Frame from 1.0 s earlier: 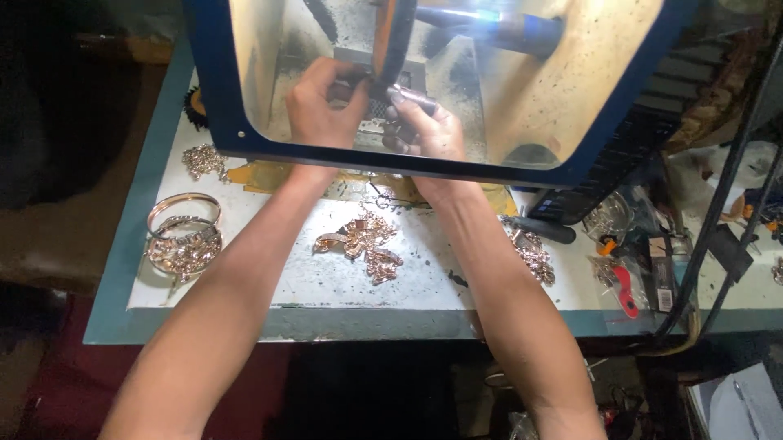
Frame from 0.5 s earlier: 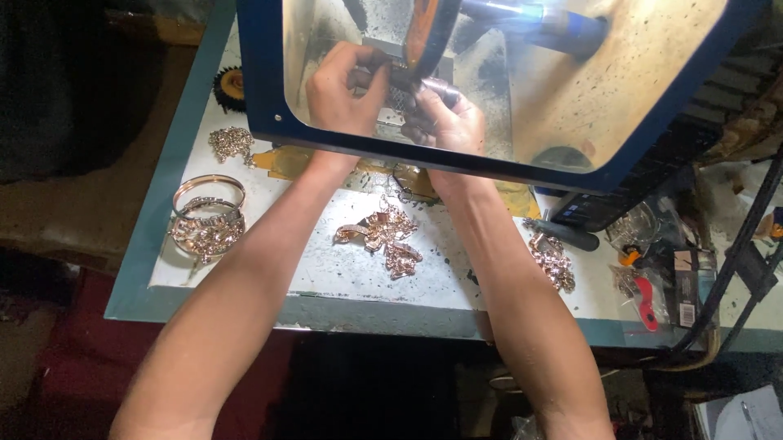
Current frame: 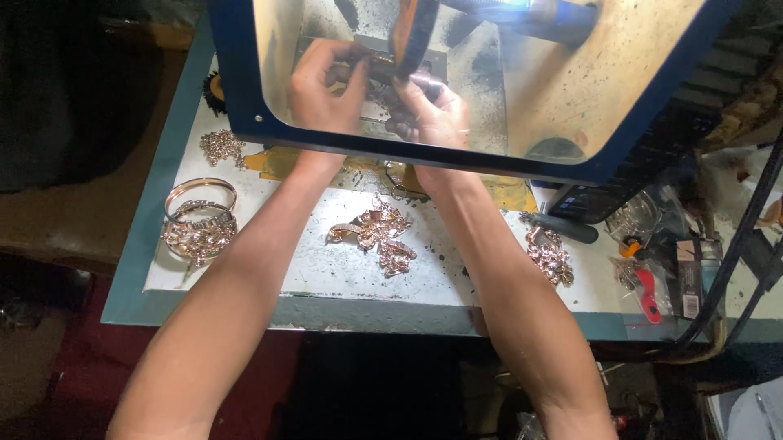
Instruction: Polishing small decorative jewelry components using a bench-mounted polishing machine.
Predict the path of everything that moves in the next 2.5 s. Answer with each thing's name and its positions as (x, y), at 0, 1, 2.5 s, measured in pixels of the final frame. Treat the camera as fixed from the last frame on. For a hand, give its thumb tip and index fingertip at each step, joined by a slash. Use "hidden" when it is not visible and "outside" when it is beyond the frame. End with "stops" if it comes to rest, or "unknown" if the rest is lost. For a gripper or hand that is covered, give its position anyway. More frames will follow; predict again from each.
dark cylindrical holder with jewelry chain: (391, 75) (407, 86) (395, 77)
left hand: (364, 58)/(367, 55) (401, 69)/(370, 59) (372, 56)/(361, 41)
right hand: (396, 78)/(402, 81) (416, 85)/(414, 90) (405, 85)/(407, 86)

